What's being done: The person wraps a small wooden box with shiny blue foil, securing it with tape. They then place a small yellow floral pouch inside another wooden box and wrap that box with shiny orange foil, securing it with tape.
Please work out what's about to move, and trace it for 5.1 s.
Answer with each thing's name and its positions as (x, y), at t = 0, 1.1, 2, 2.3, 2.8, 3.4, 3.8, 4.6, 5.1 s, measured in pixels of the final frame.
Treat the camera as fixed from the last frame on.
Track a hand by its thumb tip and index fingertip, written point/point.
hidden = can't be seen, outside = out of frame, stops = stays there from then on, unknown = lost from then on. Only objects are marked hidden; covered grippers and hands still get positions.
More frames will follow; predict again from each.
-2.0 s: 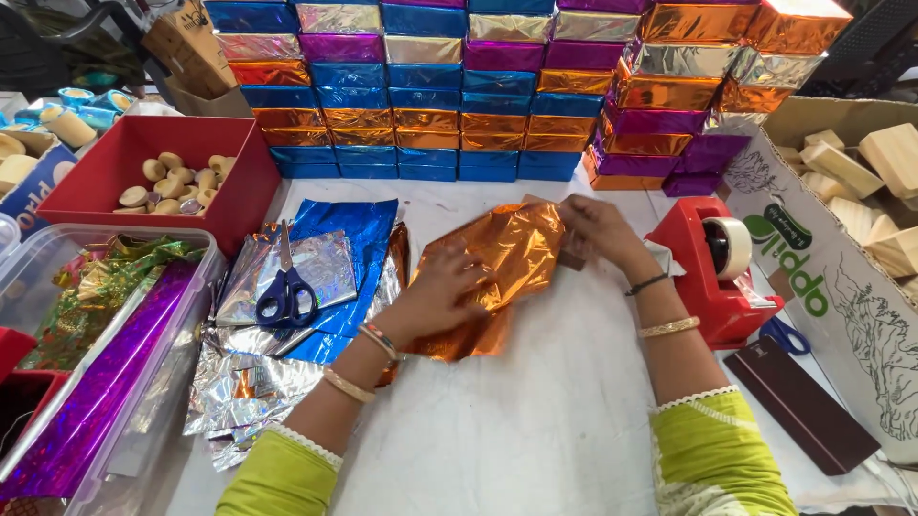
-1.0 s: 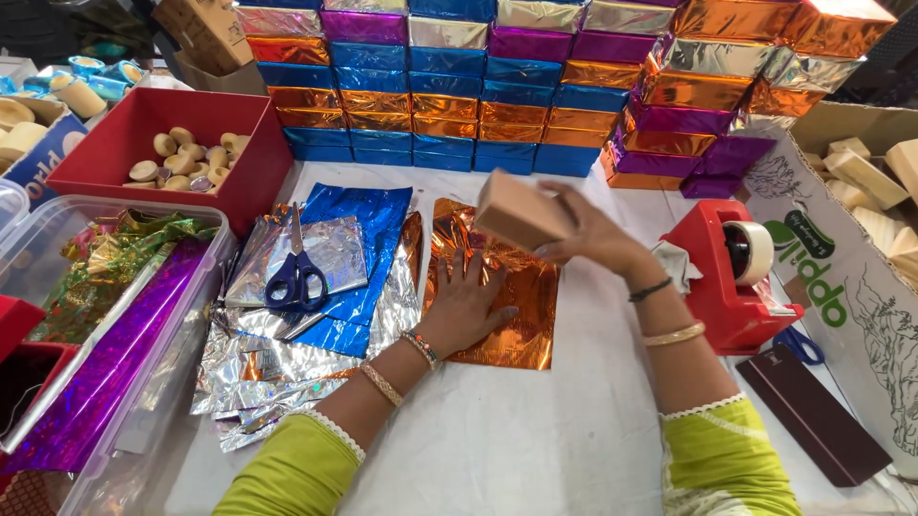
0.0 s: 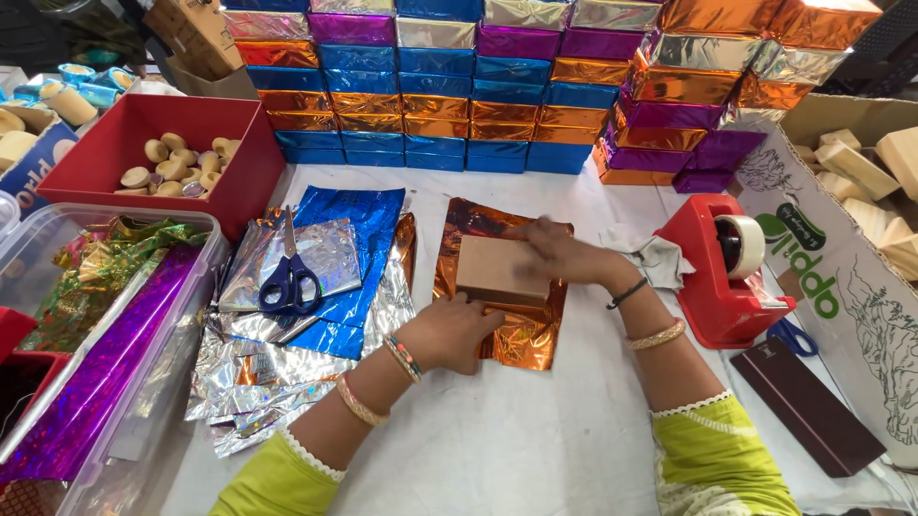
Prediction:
orange and silver foil sheet: (501, 294) (504, 270) (504, 272) stops
small brown wooden box: (503, 271) (516, 252) (516, 252) (516, 252) (516, 252) (516, 252) (516, 252) (516, 252) hidden
left hand: (469, 359)/(493, 324) (486, 261)/(490, 244) (483, 256)/(489, 253) (489, 280)/(487, 253) (490, 273)/(484, 246) (470, 230)/(471, 197) (463, 223)/(465, 208) (464, 243)/(476, 228) (473, 277)/(475, 269)
right hand: (522, 281)/(513, 228) (531, 279)/(537, 256) (545, 267)/(536, 245) (548, 265)/(537, 247) (525, 284)/(513, 274) (518, 301)/(507, 277) (518, 301)/(510, 276) (521, 288)/(505, 246) (519, 287)/(504, 252)

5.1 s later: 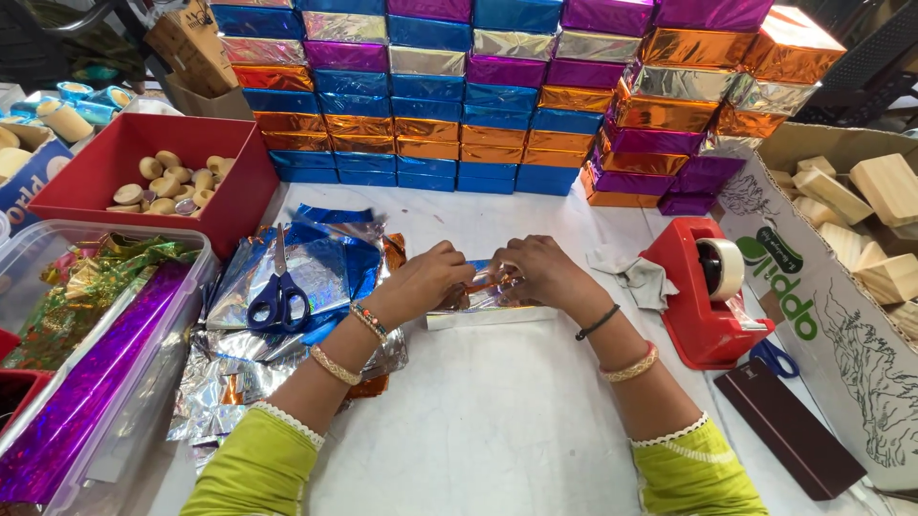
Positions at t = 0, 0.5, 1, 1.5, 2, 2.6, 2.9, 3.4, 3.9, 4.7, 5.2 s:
left hand: (460, 292)/(462, 284) (408, 267)/(407, 262) (464, 284)/(486, 246) (439, 269)/(443, 262) (479, 300)/(492, 265) (472, 300)/(480, 297) (471, 301)/(481, 298) (470, 302)/(477, 302) (475, 326)/(469, 310) (464, 323)/(469, 308) (464, 321)/(470, 307)
right hand: (505, 303)/(491, 268) (507, 299)/(504, 282) (508, 298)/(503, 282) (506, 295)/(500, 283) (505, 294)/(506, 283) (569, 272)/(569, 252) (549, 258)/(542, 244) (572, 271)/(569, 274) (633, 259)/(634, 252) (742, 309)/(756, 310) (760, 306)/(753, 311)

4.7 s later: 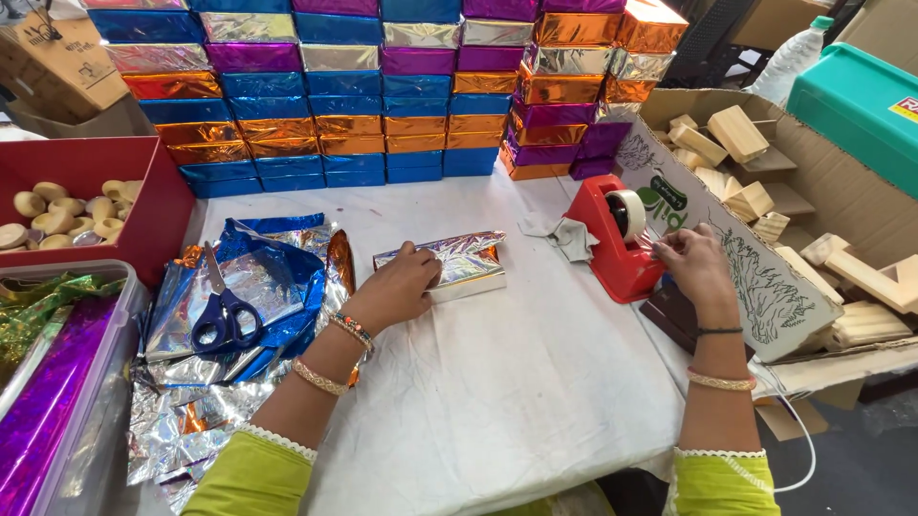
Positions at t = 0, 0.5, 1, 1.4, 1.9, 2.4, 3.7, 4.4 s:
piece of clear tape: (648, 241) (654, 243) (655, 240) (654, 246) (665, 261) (566, 259) (480, 241) (485, 239)
right hand: (653, 247)/(664, 247) (666, 242)/(661, 248) (671, 245)/(668, 243) (668, 254)/(683, 239) (660, 275)/(681, 260) (555, 266)/(573, 251) (483, 246)/(476, 241) (491, 224)/(496, 238)

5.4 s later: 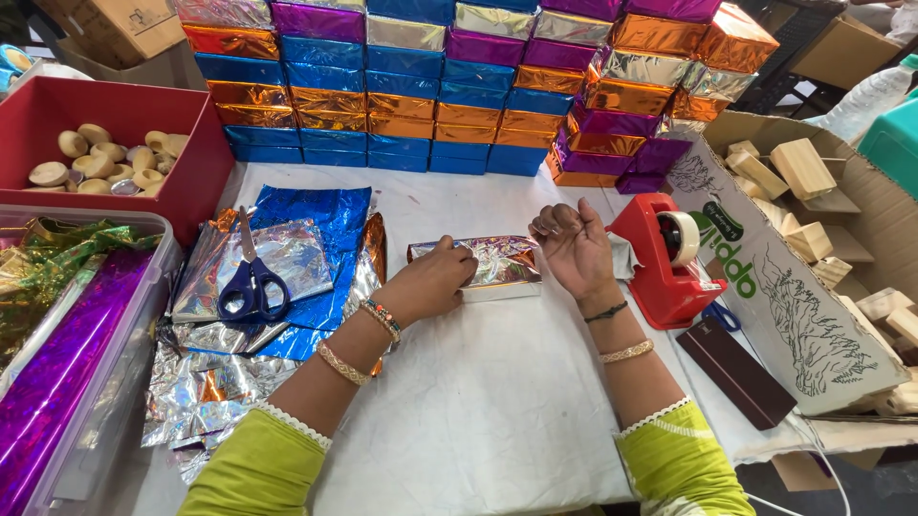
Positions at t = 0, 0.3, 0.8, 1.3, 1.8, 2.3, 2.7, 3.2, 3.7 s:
left hand: (456, 299)/(463, 283) (461, 289)/(465, 278) (441, 275)/(442, 269) (446, 256)/(443, 242) (446, 267)/(442, 255) stops
right hand: (582, 197)/(577, 231) (528, 237)/(526, 238) (535, 247)/(533, 241) (528, 269)/(545, 269) (609, 234)/(624, 236) (706, 244)/(715, 251) (712, 269)/(722, 274) (705, 265)/(717, 272) (707, 262)/(713, 267)

